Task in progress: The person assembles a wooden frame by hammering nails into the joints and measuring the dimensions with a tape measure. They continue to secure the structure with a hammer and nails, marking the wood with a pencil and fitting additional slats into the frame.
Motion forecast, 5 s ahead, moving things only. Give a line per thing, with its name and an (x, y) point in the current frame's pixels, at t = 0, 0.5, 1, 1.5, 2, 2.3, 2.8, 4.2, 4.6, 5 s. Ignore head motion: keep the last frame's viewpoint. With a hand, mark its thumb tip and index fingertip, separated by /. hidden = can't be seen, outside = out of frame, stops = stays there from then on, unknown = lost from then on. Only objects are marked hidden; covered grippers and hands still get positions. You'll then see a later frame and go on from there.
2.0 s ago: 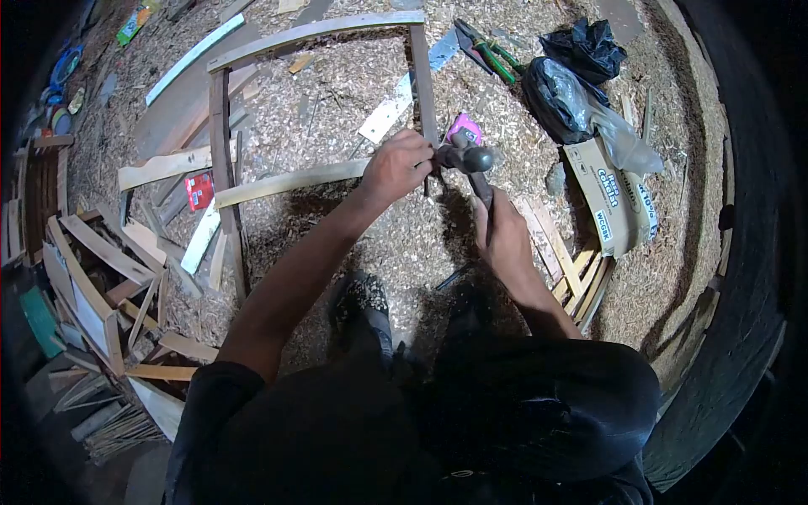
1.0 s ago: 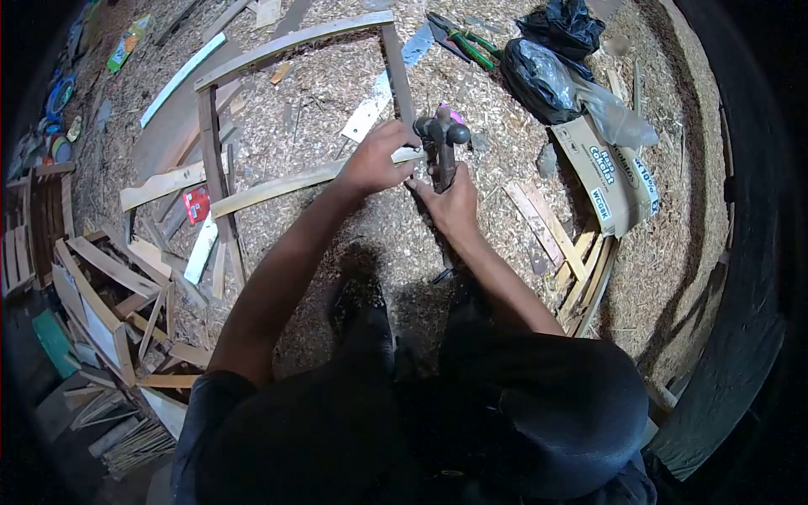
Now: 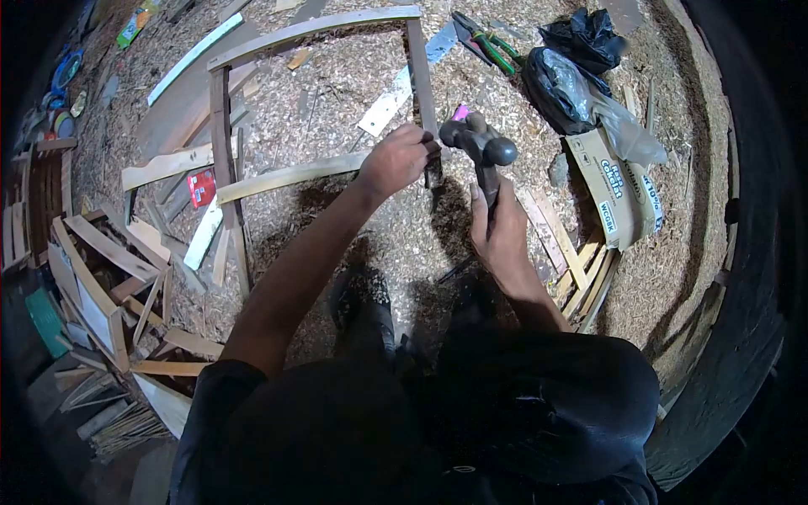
ball-peen hammer: (486, 170) (484, 171) (534, 164) (477, 174) (480, 160) (466, 169) (485, 172) (479, 185) (486, 163) (490, 171)
left hand: (422, 159)/(424, 157) (427, 137)/(424, 123) (418, 105)/(406, 122) (427, 108)/(414, 132) (428, 106)/(417, 130) (429, 104)/(419, 131) (429, 104)/(418, 132) (431, 105)/(413, 114) stops
right hand: (476, 191)/(485, 176) (479, 194)/(486, 185) (534, 193)/(542, 192) (466, 191)/(474, 184) (465, 181)/(478, 167) (457, 192)/(468, 182) (464, 192)/(474, 182) (461, 197)/(466, 198) (464, 180)/(476, 165) (466, 188)/(481, 174)

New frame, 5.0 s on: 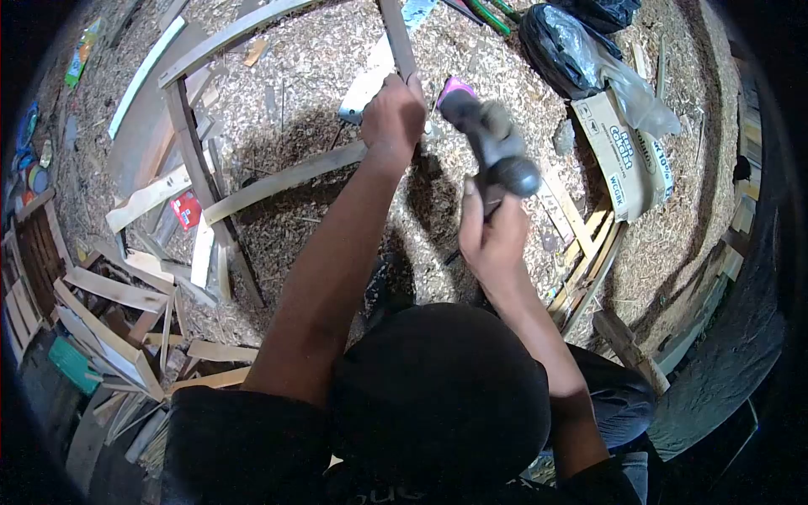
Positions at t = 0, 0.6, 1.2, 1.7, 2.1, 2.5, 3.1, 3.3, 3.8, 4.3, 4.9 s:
ball-peen hammer: (492, 170) (511, 174) (506, 169) (479, 176) (472, 181) (444, 137) (445, 136) (463, 145) (468, 168) (474, 155) (455, 144)
rectangular wooden frame: (293, 101) (292, 100) (297, 98) (291, 106) (294, 101) (294, 104) (292, 109) (292, 108) (294, 100) (297, 105) (306, 111)
left hand: (415, 79)/(398, 93) (415, 77)/(396, 94) (413, 79)/(396, 94) (407, 109)/(392, 118) (403, 108)/(389, 131) (405, 115)/(394, 118) (417, 150)/(420, 122) (419, 145)/(418, 120) (429, 156)/(401, 131) (418, 150)/(413, 127) (416, 148)/(424, 121)
right hand: (466, 193)/(482, 174) (476, 189)/(483, 183) (478, 189)/(487, 175) (461, 209)/(465, 206) (448, 205)/(464, 204) (417, 164)/(445, 165) (419, 156)/(442, 161) (444, 171)/(455, 179) (463, 198)/(465, 208) (422, 187)/(460, 179) (426, 174)/(450, 172)

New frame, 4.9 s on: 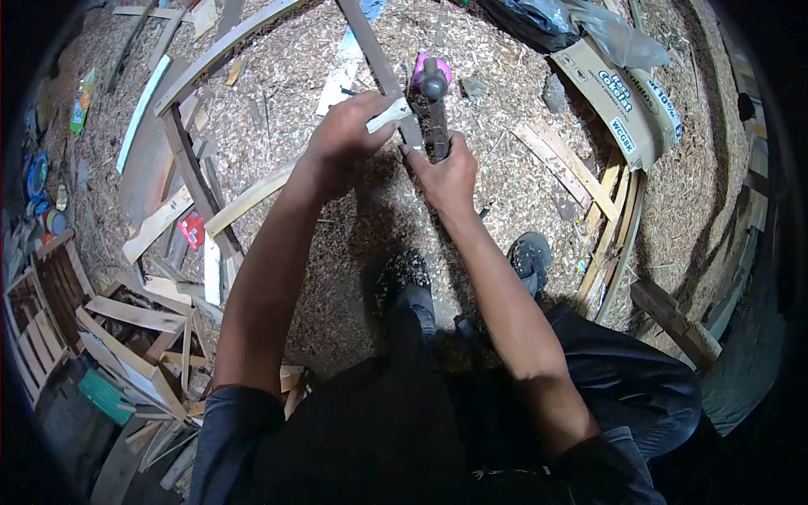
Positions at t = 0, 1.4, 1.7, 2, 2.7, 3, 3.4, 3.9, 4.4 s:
ball-peen hammer: (434, 116) (455, 118) (462, 139) (468, 111) (466, 114) (474, 125) (497, 102) (466, 133) (454, 113)
left hand: (395, 127)/(398, 99) (399, 126)/(386, 100) (414, 138)/(375, 126) (414, 140)/(374, 130) (408, 146)/(377, 132) (412, 148)/(373, 134) stops
right hand: (411, 152)/(437, 146) (436, 150)/(444, 160) (448, 171)/(462, 181) (440, 152)/(452, 152) (443, 155)/(452, 157) (445, 162)/(453, 164) (459, 140)/(467, 167) (453, 152)/(473, 183) (441, 130)/(469, 158)

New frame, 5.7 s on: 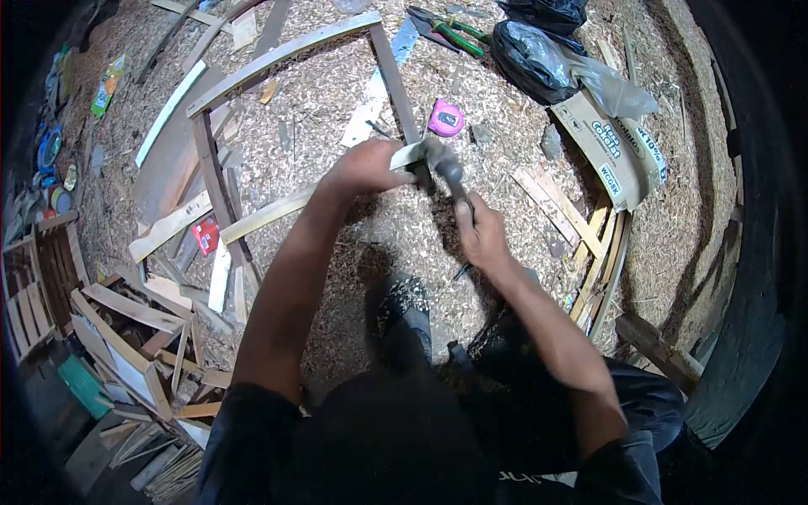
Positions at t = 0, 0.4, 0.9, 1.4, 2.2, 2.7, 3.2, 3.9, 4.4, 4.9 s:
ball-peen hammer: (457, 189) (441, 206) (439, 198) (431, 242) (459, 147) (478, 152) (451, 150) (459, 147) (457, 147) (473, 151)
left hand: (414, 177)/(407, 159) (406, 178)/(395, 163) (413, 173)/(405, 157) (410, 175)/(405, 155) (415, 140)/(410, 139) (415, 134)/(408, 141) (416, 129)/(413, 129) (420, 131)/(408, 137) (420, 132)/(405, 143) (407, 128)/(393, 140)
right hand: (450, 207)/(460, 210) (450, 220)/(469, 206) (447, 210)/(465, 198) (436, 258)/(456, 235) (445, 171)/(461, 187) (462, 174)/(465, 191) (426, 184)/(452, 184) (430, 173)/(452, 180) (430, 174)/(451, 179) (462, 187)/(471, 187)

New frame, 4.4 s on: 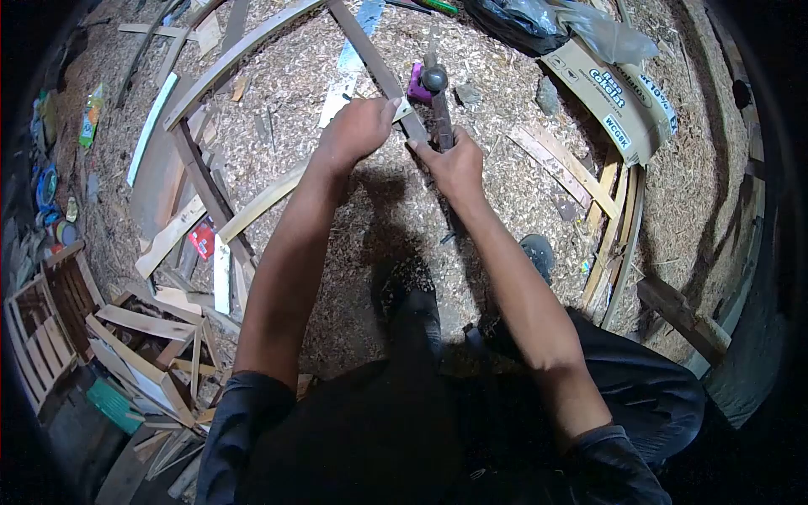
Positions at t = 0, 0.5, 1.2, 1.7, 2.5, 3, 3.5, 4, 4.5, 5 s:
ball-peen hammer: (441, 111) (452, 112) (450, 121) (476, 138) (439, 119) (484, 114) (450, 119) (539, 112) (440, 125) (472, 117)
left hand: (397, 101)/(385, 116) (385, 100)/(375, 114) (383, 98)/(377, 121) (383, 99)/(378, 118) (385, 93)/(378, 121) (382, 94)/(378, 122) (383, 93)/(376, 112) (378, 97)/(375, 119) (382, 95)/(377, 115) (376, 104)/(376, 116)
right hand: (415, 144)/(440, 146) (445, 153)/(457, 151) (447, 160)/(458, 154) (453, 167)/(466, 148) (441, 157)/(453, 157) (456, 150)/(464, 150) (450, 150)/(463, 149) (469, 149)/(472, 143) (443, 155)/(456, 158) (450, 147)/(459, 153)

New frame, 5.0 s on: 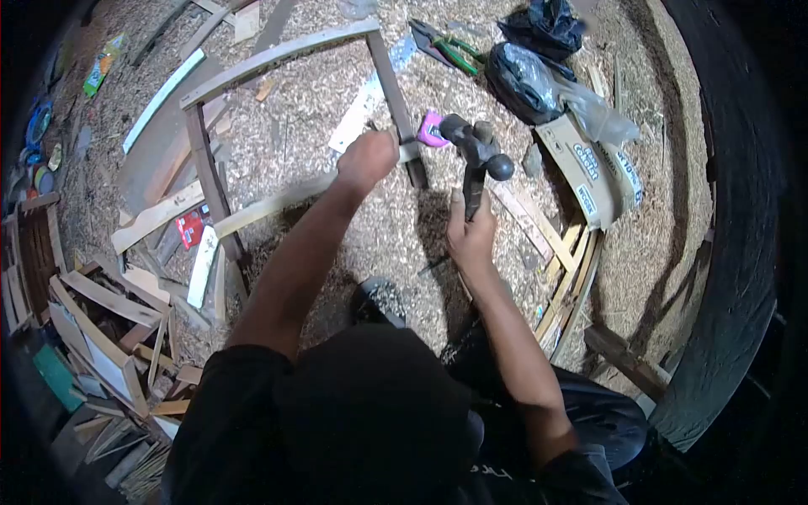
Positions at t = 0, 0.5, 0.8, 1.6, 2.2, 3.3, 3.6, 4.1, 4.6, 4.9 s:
ball-peen hammer: (475, 174) (450, 174) (441, 173) (509, 137) (478, 164) (444, 186) (440, 173) (497, 198) (501, 250) (501, 250)
left hand: (388, 141)/(384, 150) (389, 139)/(383, 148) (392, 140)/(384, 153) (393, 136)/(383, 151) (394, 129)/(384, 149) (376, 123)/(376, 131) (368, 114)/(369, 126) (357, 129)/(354, 132) (221, 184)/(200, 184) (226, 187)/(208, 191)
right hand: (452, 195)/(456, 201) (451, 205)/(458, 206) (439, 206)/(449, 206) (470, 180)/(466, 185) (455, 192)/(461, 192) (437, 206)/(445, 210) (439, 200)/(448, 203) (518, 223)/(528, 212) (393, 119)/(412, 105) (401, 113)/(418, 106)

